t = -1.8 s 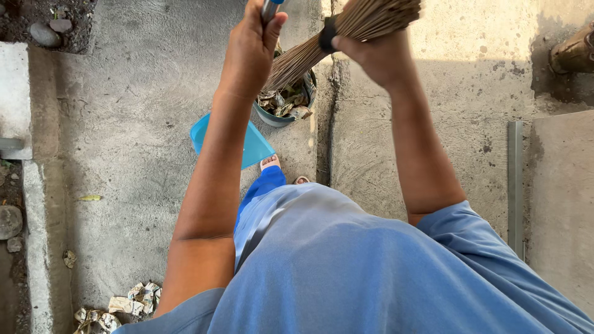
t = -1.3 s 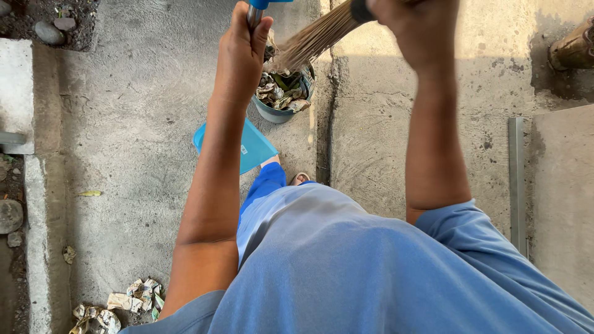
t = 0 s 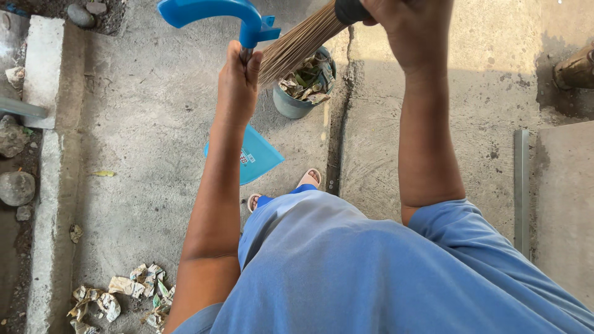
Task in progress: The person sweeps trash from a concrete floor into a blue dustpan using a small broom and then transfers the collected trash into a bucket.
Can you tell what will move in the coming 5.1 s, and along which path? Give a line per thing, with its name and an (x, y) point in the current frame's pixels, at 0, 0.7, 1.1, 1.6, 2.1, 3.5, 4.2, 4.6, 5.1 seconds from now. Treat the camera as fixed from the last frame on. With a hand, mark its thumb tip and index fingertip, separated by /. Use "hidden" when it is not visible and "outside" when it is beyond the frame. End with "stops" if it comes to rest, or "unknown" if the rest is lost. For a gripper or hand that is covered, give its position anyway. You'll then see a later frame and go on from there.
blue long-handled dustpan: (252, 154) (273, 142) (314, 116) (334, 102) (319, 122) (256, 181) (212, 163) (204, 122) (197, 109)
small stick broom: (329, 20) (381, 15) (412, 39) (412, 30) (418, 25) (272, 93) (229, 121) (247, 81) (225, 97)
left hand: (260, 52)/(248, 59) (303, 47)/(291, 44) (349, 24)/(337, 24) (354, 15)/(341, 15) (343, 25)/(329, 29) (237, 102)/(231, 106) (192, 160)/(189, 162) (206, 137)/(190, 136) (185, 134)/(189, 141)
right hand: outside (396, 18)/(398, 19) (416, 35)/(423, 35) (425, 27)/(434, 29) (439, 12)/(446, 2) (274, 110)/(275, 73) (240, 113)/(234, 118) (250, 103)/(256, 92) (246, 99)/(245, 102)

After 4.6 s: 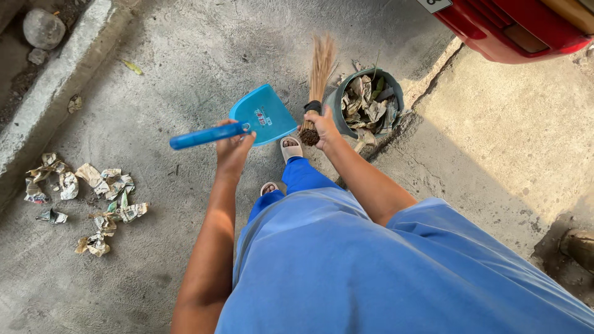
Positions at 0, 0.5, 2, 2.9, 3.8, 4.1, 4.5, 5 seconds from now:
blue long-handled dustpan: (257, 119) (258, 99) (232, 102) (205, 253) (213, 321) (207, 333) outside outside
small stick broom: (316, 93) (287, 93) (280, 85) (228, 165) (224, 241) (174, 257) (179, 273) (137, 284)
crumpled paper scraps: hidden hidden (245, 46) (148, 152) (172, 106) stops
left hand: (251, 134)/(237, 124) (234, 118)/(232, 124) (220, 124)/(223, 133) (197, 265)/(204, 266) (205, 333)/(214, 330) outside outside outside
right hand: (306, 115)/(318, 105) (305, 109)/(301, 108) (291, 101)/(292, 96) (243, 173)/(249, 174) (222, 238)/(230, 238) (192, 261)/(201, 260) (182, 259)/(194, 261) (144, 276)/(157, 273)

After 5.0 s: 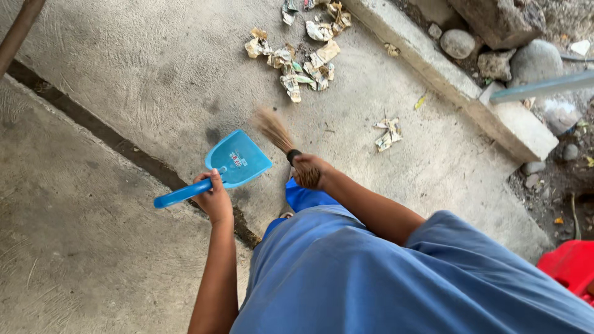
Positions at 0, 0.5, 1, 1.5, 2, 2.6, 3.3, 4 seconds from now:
blue long-handled dustpan: (235, 161) (209, 78) (171, 3) outside outside outside outside outside
small stick broom: (286, 147) (285, 90) (249, 29) (272, 23) outside outside (375, 3) (379, 49)
pile of crumpled paper: (304, 52) (304, 52) (304, 52) (304, 52) (304, 52) (304, 52) (374, 77) (364, 83)
left hand: (213, 170)/(212, 176) (189, 96)/(188, 105) (145, 1)/(144, 14) outside outside outside outside outside
right hand: (297, 156)/(296, 166) (294, 102)/(288, 113) (254, 36)/(250, 49) (274, 41)/(262, 52) outside/(270, 1) outside (360, 19)/(351, 33) (364, 71)/(360, 82)

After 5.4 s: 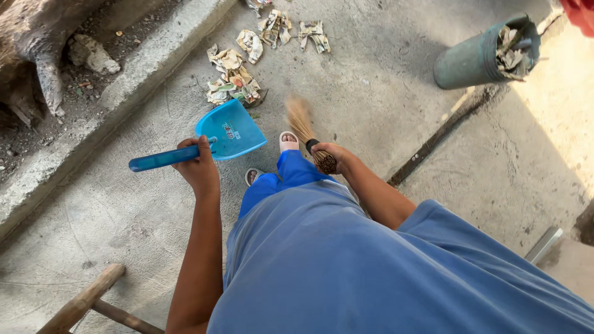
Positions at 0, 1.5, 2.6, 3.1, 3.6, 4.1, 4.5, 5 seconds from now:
blue long-handled dustpan: (227, 133) (327, 2) outside outside outside outside outside outside
small stick broom: (306, 133) (375, 8) outside outside outside outside outside outside
left hand: (205, 137)/(201, 144) outside outside outside outside outside outside outside
right hand: (314, 147)/(315, 154) (395, 25)/(392, 33) outside outside outside outside outside outside

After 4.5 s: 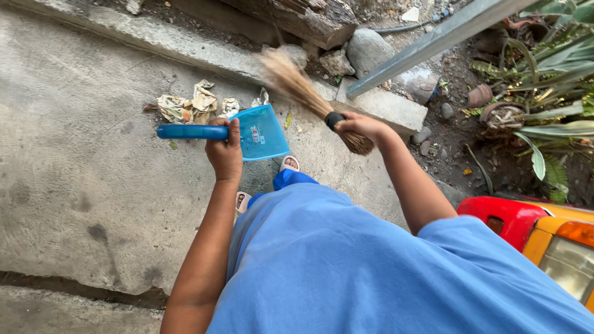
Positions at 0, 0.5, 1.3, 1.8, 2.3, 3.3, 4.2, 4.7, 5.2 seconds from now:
blue long-handled dustpan: (254, 135) (250, 135) (261, 137) (269, 137) (261, 144) (261, 136) (211, 175) (194, 189) (186, 186)
small stick broom: (314, 102) (312, 110) (318, 125) (320, 111) (305, 108) (337, 132) (303, 172) (274, 193) (282, 145)
crumpled paper scraps: (262, 97) (262, 97) (262, 97) (262, 97) (262, 97) (262, 97) (247, 123) (231, 134) (231, 134)
left hand: (236, 120)/(231, 128) (233, 121)/(228, 129) (246, 122)/(239, 130) (252, 123)/(246, 130) (248, 126)/(242, 133) (239, 125)/(234, 133) (193, 178)/(190, 184) (175, 192)/(174, 197) (160, 182)/(161, 187)
right hand: (337, 128)/(334, 116) (347, 130)/(340, 112) (327, 139)/(322, 149) (322, 131)/(322, 135) (329, 141)/(328, 123) (336, 143)/(332, 151) (309, 197)/(311, 190) (279, 202)/(278, 209) (290, 166)/(294, 159)

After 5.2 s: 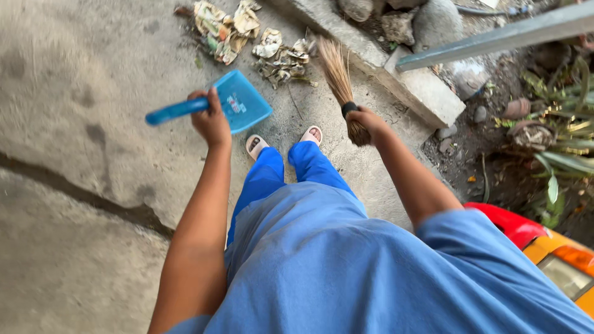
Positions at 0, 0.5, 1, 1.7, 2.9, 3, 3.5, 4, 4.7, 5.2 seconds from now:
blue long-handled dustpan: (237, 103) (238, 96) (230, 99) (250, 101) (265, 121) (267, 123) (255, 143) (223, 159) (191, 171) (163, 184)
small stick broom: (343, 91) (305, 118) (305, 72) (364, 126) (319, 156) (335, 160) (373, 188) (292, 190) (289, 187) (242, 185)
pile of crumpled paper: (234, 32) (232, 34) (235, 45) (235, 45) hidden hidden hidden hidden hidden hidden
crumpled paper scraps: (288, 63) (236, 96) (228, 100) (245, 97) (258, 114) (260, 116) (245, 134) (219, 151) (192, 162) (164, 174)
left hand: (212, 90)/(209, 97) (217, 80)/(212, 90) (200, 99)/(196, 107) (226, 106)/(219, 113) (246, 104)/(241, 106) (243, 108)/(238, 109) (212, 137)/(203, 139) (202, 151)/(193, 151) (154, 167)/(153, 168) (134, 175)/(133, 178)
right hand: (346, 116)/(347, 110) (332, 145)/(329, 132) (317, 105)/(317, 93) (371, 159)/(372, 158) (343, 198)/(340, 179) (355, 206)/(355, 183) (368, 210)/(371, 205) (310, 222)/(309, 221) (308, 231)/(315, 207) (262, 212)/(266, 204)

